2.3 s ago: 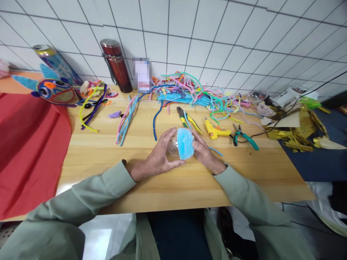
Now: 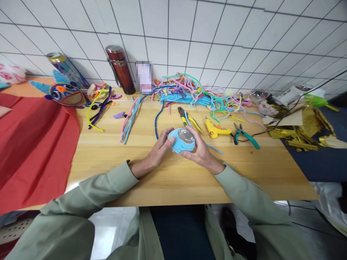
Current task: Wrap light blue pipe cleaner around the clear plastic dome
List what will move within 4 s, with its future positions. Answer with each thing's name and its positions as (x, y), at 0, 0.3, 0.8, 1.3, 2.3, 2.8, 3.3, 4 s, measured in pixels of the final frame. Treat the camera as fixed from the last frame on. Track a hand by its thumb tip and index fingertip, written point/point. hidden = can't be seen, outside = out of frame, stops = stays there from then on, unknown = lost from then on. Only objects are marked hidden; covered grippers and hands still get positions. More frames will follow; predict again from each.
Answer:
left hand: (174, 137)/(177, 129) (181, 148)/(182, 133) (179, 150)/(180, 131) (180, 150)/(182, 133) (177, 148)/(180, 134) (175, 146)/(180, 132) (181, 154)/(181, 132) (177, 152)/(179, 135)
right hand: (179, 154)/(184, 126) (181, 151)/(181, 128) (183, 149)/(182, 131) (184, 150)/(180, 131) (178, 153)/(178, 130) (178, 155)/(178, 132) stops

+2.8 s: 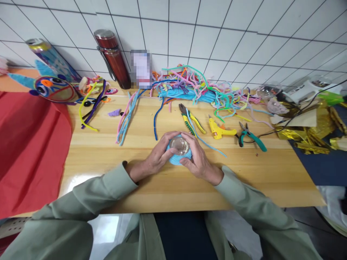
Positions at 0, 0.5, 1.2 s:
left hand: (175, 151)/(182, 134) (182, 159)/(183, 134) (177, 157)/(181, 138)

